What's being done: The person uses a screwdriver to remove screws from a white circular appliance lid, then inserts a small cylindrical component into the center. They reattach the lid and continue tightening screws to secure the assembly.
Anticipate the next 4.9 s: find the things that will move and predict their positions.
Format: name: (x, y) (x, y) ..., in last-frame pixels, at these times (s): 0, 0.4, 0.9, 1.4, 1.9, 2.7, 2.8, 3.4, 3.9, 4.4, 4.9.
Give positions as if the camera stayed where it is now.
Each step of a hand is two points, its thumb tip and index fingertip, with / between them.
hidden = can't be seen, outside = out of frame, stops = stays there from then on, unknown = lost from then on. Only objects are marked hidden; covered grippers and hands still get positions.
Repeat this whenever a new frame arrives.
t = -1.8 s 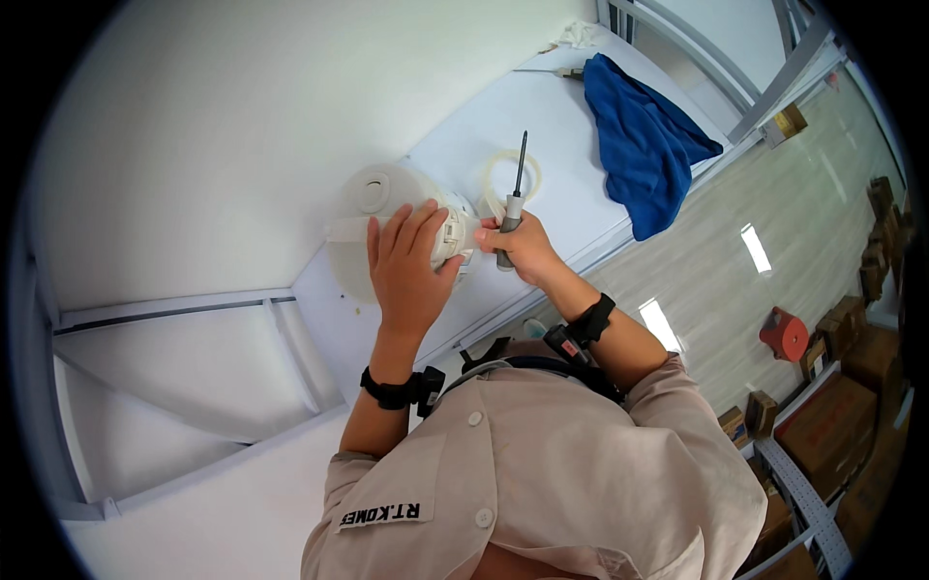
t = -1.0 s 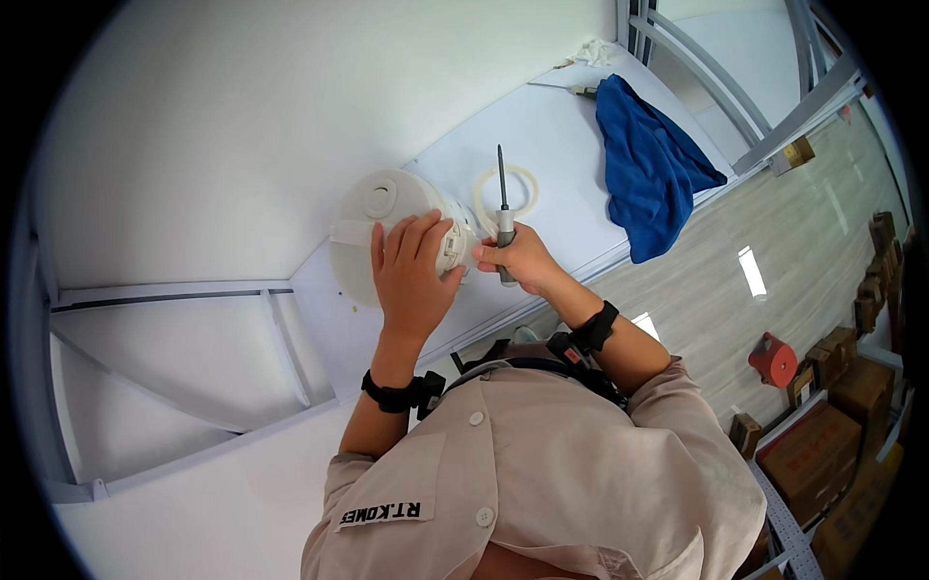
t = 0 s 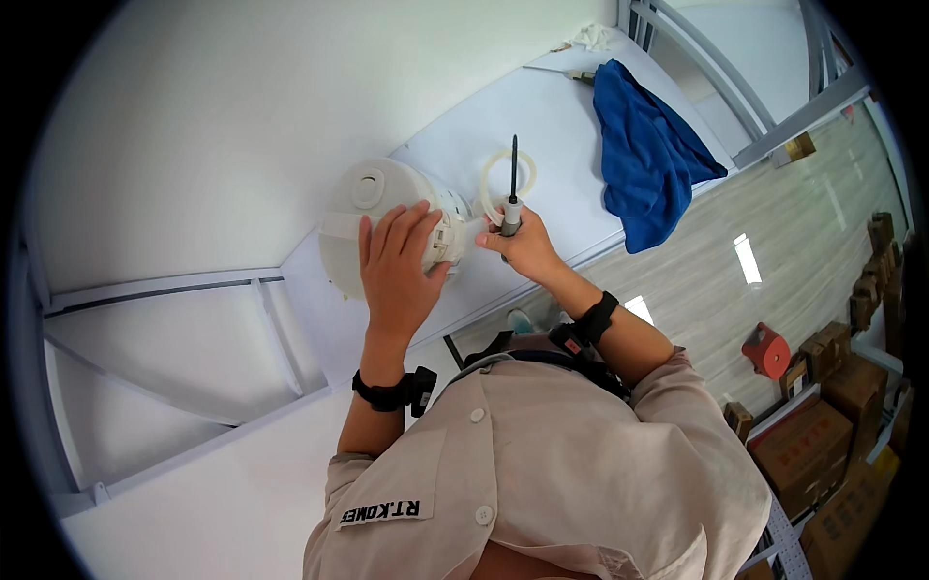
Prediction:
gray-handled screwdriver: (512, 210) (511, 211) (507, 203) (505, 211) (496, 211) (503, 204) (503, 205) (504, 210) (497, 214) (495, 224) (483, 224)
translucent rubber gasket ring: (507, 181) (462, 184) (451, 186) (450, 189) (451, 189) (452, 184) (452, 185) (482, 181) (456, 180) (471, 191) (461, 190)
left hand: (443, 263)/(437, 215) (440, 264)/(437, 215) (441, 265)/(438, 216) (441, 264)/(438, 216) (439, 258)/(434, 216) (424, 249)/(423, 235) (424, 249)/(422, 235) (425, 251)/(423, 238) (432, 254)/(425, 235) (431, 253)/(425, 235) (450, 253)/(433, 216)
right hand: (476, 239)/(486, 222) (479, 238)/(488, 220) (471, 236)/(482, 217) (468, 242)/(476, 226) (458, 250)/(475, 226) (462, 230)/(478, 225) (464, 228)/(479, 225) (472, 215)/(475, 228) (456, 244)/(470, 232) (462, 263)/(479, 229) (459, 261)/(477, 236)

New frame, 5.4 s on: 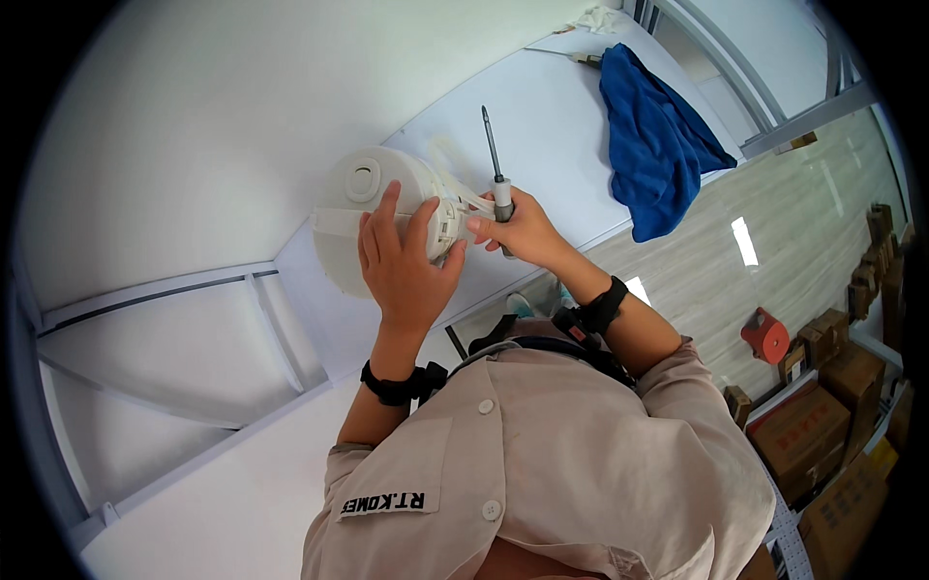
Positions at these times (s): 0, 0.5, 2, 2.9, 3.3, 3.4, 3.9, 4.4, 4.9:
gray-handled screwdriver: (501, 190) (496, 187) (480, 182) (497, 193) (497, 192) (500, 192) (498, 197) stops
left hand: (455, 242)/(433, 201) (451, 241)/(421, 192) stops
right hand: (466, 222)/(476, 207) (459, 221)/(467, 202) (445, 211)/(462, 208) (459, 231)/(467, 214) (461, 231)/(465, 215) (467, 229)/(466, 213) (461, 227)/(468, 216) (455, 229)/(469, 218) (456, 236)/(465, 216)

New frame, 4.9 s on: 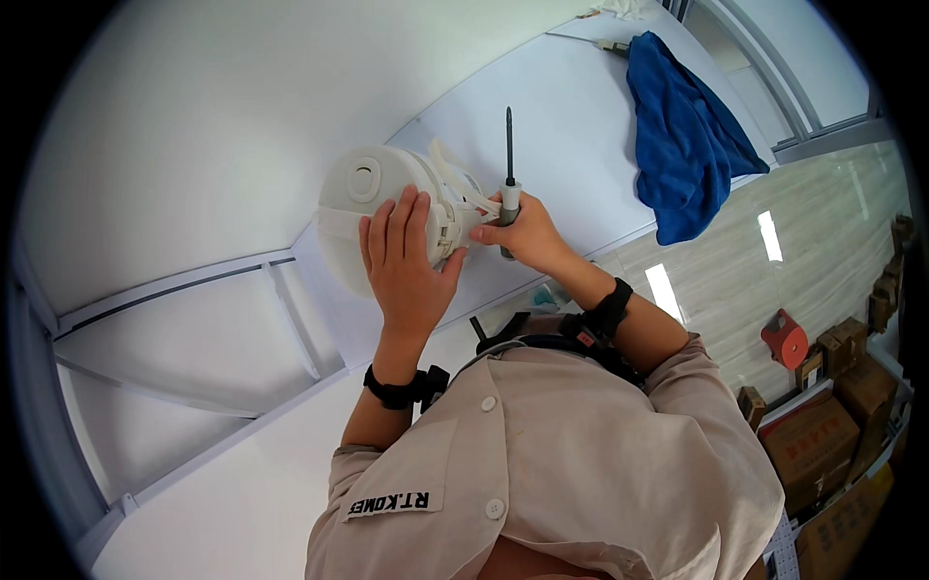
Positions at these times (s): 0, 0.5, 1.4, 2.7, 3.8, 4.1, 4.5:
white round appliance lid: (377, 223) (378, 224) (377, 224) (358, 231) (400, 207) (405, 219) (559, 229)
white cylindrical appliance body: (453, 204) (453, 204) (453, 204) (428, 251) (435, 277) hidden hidden
gray-handled screwdriver: (511, 194) (533, 193) (537, 193) (583, 167) (485, 186) (527, 223) (723, 328)
translucent rubber gasket ring: (456, 177) (477, 174) (489, 164) (519, 151) hidden hidden hidden
small clear plastic cover: (469, 228) (488, 222) hidden (556, 151) (518, 172) hidden hidden
left hand: (457, 251)/(425, 195) (452, 250)/(425, 195) (449, 247)/(423, 195) (442, 250)/(421, 224) (362, 235)/(361, 209) (352, 252)/(347, 205) (451, 246)/(447, 157)
right hand: (471, 234)/(481, 211) (498, 224)/(505, 214) (523, 209)/(530, 200) (550, 178)/(561, 180) (445, 201)/(473, 195) (479, 240)/(512, 212) (670, 336)/(701, 280)

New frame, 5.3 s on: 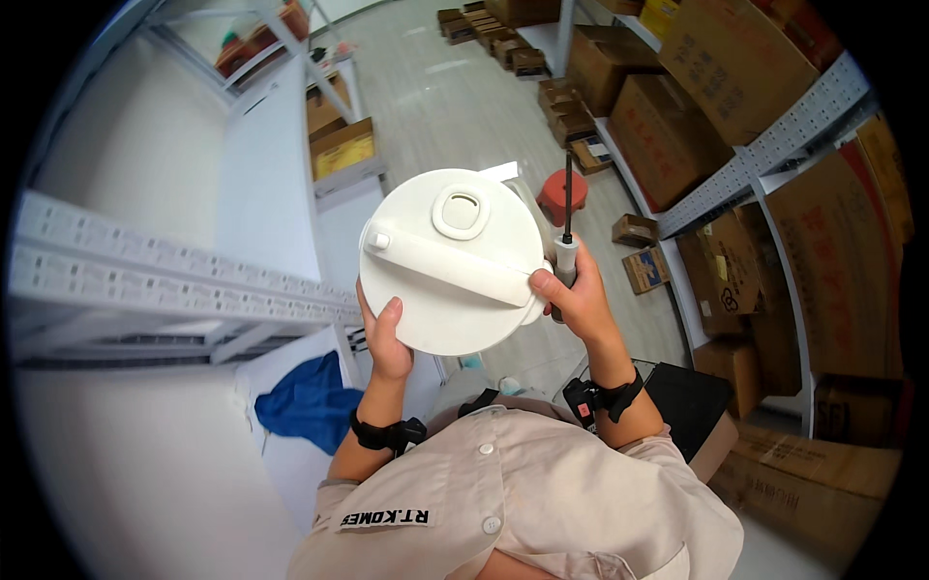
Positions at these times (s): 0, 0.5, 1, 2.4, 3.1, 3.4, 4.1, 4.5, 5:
white round appliance lid: (451, 262) (429, 123) (375, 81) (478, 192) (469, 245) (477, 249) (490, 241) (490, 234) (490, 234)
gray-handled screwdriver: (566, 254) (521, 109) (433, 39) (454, 157) (446, 224) (454, 229) (443, 211) (473, 212) (485, 217)
translucent rubber gasket ring: hidden hidden hidden hidden hidden hidden (455, 218) (487, 220) (478, 225)
left hand: (393, 302)/(381, 260) (377, 149)/(372, 130) (345, 100)/(327, 106) (497, 202)/(480, 233) (482, 252)/(479, 271) (491, 254)/(489, 275) (502, 249)/(495, 265) (505, 219)/(496, 231) (501, 240)/(494, 249)
right hand: (529, 273)/(537, 249) (494, 120)/(507, 120) (417, 45)/(422, 52) (463, 158)/(461, 163) (457, 221)/(452, 224) (464, 223)/(460, 229) (453, 204)/(448, 210) (480, 202)/(471, 208) (488, 206)/(482, 213)

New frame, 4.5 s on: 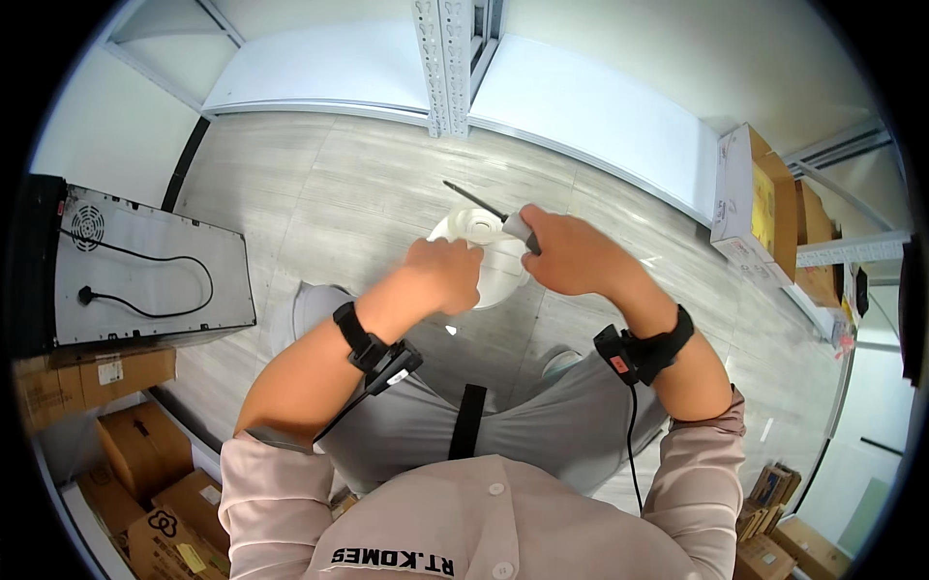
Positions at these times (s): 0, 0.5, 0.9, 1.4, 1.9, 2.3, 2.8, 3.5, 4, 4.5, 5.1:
white round appliance lid: (480, 255) (480, 255) (480, 255) (480, 255) (480, 255) (472, 260) (481, 264) (478, 290) (482, 280) (484, 294) (483, 285)
gray-handled screwdriver: (515, 225) (508, 268) (511, 253) (452, 278) (487, 291) (502, 299) (552, 251) (544, 271) (576, 267) (577, 279) (572, 270)
translucent rubber gasket ring: (475, 239) (502, 245) (505, 249) (487, 264) (486, 275) (484, 283) (565, 250) (550, 265) (541, 260) (546, 255) hidden
left hand: (465, 292)/(462, 261) (448, 265)/(447, 247) (453, 281)/(446, 259) (458, 308)/(447, 292) (481, 305)/(470, 289) (454, 289)/(441, 269) (459, 278)/(428, 243) (471, 300)/(431, 276) (458, 274)/(435, 253) (469, 302)/(489, 308) (457, 276)/(491, 295)
right hand: (527, 254)/(529, 230) (524, 289)/(522, 273) (526, 273)/(524, 266) (471, 306)/(473, 297) (488, 317)/(503, 294) (488, 318)/(498, 307) (535, 259)/(548, 255) (527, 280)/(539, 274) (547, 273)/(554, 264) (546, 276)/(554, 268) (546, 271)/(556, 274)

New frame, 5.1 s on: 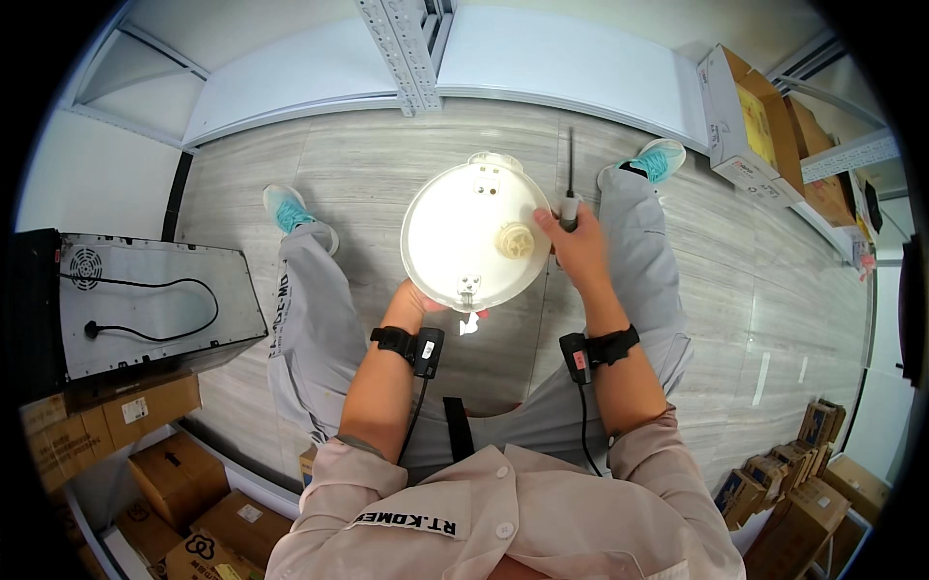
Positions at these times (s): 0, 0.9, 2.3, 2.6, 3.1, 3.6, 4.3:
white round appliance lid: (476, 236) (466, 247) (472, 251) (474, 253) (476, 255) (473, 254) (474, 278)
gray-handled screwdriver: (569, 207) (547, 218) (532, 209) (515, 204) (512, 221) (507, 222) (508, 240)
left hand: (448, 234)/(489, 249) (425, 230)/(423, 236) (441, 236)/(409, 218) (465, 247)/(424, 222) (466, 248)/(425, 213) (481, 235)/(437, 218) (488, 253)/(450, 228)
right hand: (541, 212)/(554, 215) (526, 221)/(542, 229) (533, 239)/(543, 210) (531, 228)/(544, 203) (520, 227)/(541, 204) (514, 233)/(536, 209) (500, 250)/(521, 221)

